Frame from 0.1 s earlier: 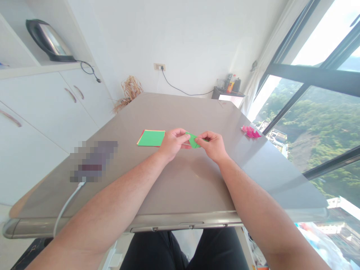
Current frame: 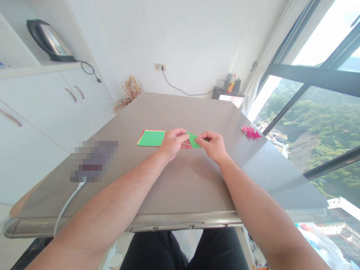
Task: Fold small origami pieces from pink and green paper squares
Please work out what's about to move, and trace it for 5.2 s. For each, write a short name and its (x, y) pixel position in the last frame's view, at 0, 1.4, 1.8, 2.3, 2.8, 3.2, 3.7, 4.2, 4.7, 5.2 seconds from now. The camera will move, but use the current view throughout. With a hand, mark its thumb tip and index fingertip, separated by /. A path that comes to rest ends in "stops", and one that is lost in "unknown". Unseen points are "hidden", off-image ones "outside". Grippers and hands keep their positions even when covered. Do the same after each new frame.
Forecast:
folded green origami paper: (194, 141) (195, 148) (193, 143) (192, 146) (193, 144) (193, 141) (194, 142) (193, 145) (194, 139) (195, 131)
left hand: (191, 135)/(189, 137) (195, 143)/(193, 144) (192, 138)/(190, 141) (194, 143)/(191, 145) (192, 142)/(190, 143) (191, 140)/(188, 141) (192, 140)/(189, 142) (193, 142)/(191, 143) (189, 136)/(187, 138) (195, 142)/(199, 135)
right hand: (196, 139)/(199, 142) (193, 144)/(197, 145) (195, 141)/(198, 143) (195, 143)/(198, 145) (197, 140)/(199, 143) (198, 137)/(201, 141) (199, 138)/(201, 142) (194, 141)/(197, 142) (201, 135)/(203, 135) (192, 137)/(194, 133)

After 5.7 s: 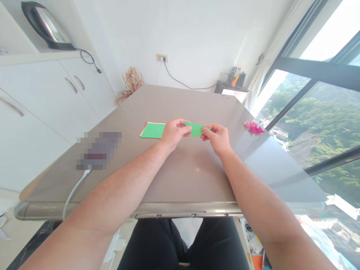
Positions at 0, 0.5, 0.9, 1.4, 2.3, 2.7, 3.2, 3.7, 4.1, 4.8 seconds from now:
folded green origami paper: (196, 130) (196, 136) (197, 136) (196, 133) (198, 135) stops
left hand: (193, 127)/(191, 123) (193, 133)/(195, 129) (194, 131)/(195, 129) (191, 129)/(191, 127) (196, 128)/(193, 129) (197, 127)/(193, 132) (195, 129)/(192, 129) (198, 131)/(192, 135) stops

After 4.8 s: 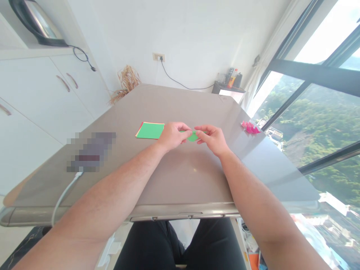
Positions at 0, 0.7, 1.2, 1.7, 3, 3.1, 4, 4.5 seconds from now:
right hand: (196, 133)/(195, 129) (197, 133)/(197, 134) (196, 133)/(197, 135) (195, 133)/(197, 135) (194, 135)/(196, 136) stops

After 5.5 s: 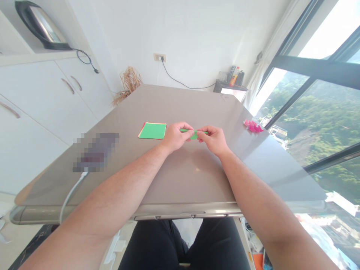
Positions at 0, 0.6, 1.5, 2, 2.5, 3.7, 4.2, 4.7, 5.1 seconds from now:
folded green origami paper: (194, 134) (195, 135) (193, 132) (194, 132) (194, 137) (193, 139) (193, 140) (193, 142) (194, 143)

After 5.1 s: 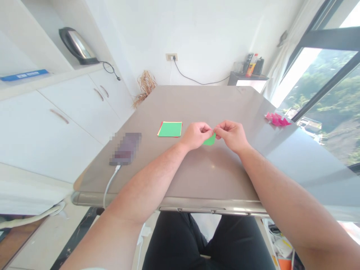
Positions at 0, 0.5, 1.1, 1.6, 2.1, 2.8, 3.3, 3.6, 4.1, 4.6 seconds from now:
folded green origami paper: (210, 140) (210, 138) (213, 134) (215, 131) (214, 128) (210, 132) (212, 134) (210, 134) (211, 130) (209, 125)
left hand: (214, 132)/(211, 135) (213, 132)/(209, 135) (214, 131)/(210, 132) (211, 129)/(207, 131) (208, 124)/(205, 127) (207, 128)/(207, 131) (211, 130)/(210, 132) (208, 129)/(207, 132) (206, 126)/(205, 130) (202, 119)/(199, 122)
right hand: (216, 130)/(217, 132) (215, 131)/(215, 133) (216, 129)/(216, 131) (218, 128)/(217, 130) (220, 125)/(220, 127) (214, 131)/(214, 132) (215, 131)/(216, 134) (214, 131)/(217, 133) (219, 126)/(219, 129) (220, 124)/(220, 125)

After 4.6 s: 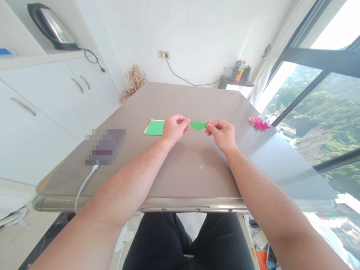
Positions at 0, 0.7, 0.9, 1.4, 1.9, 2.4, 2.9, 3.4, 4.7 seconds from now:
folded green origami paper: (197, 125) (195, 125) (196, 128) (198, 131) (199, 132) (200, 131) (200, 130) (199, 133) (200, 134)
left hand: (191, 119)/(188, 122) (196, 118)/(196, 117) (200, 124)/(198, 120) (202, 128)/(203, 123) (201, 133)/(204, 124) (201, 132)/(203, 123) (200, 131)/(203, 123) (201, 128)/(203, 124) (203, 128)/(201, 126)
right hand: (208, 125)/(208, 126) (200, 130)/(200, 129) (199, 131)/(199, 132) (197, 133)/(199, 132) (203, 132)/(200, 128) (206, 132)/(204, 128) (203, 129)/(204, 128) (203, 129)/(203, 129) (205, 129)/(203, 131)

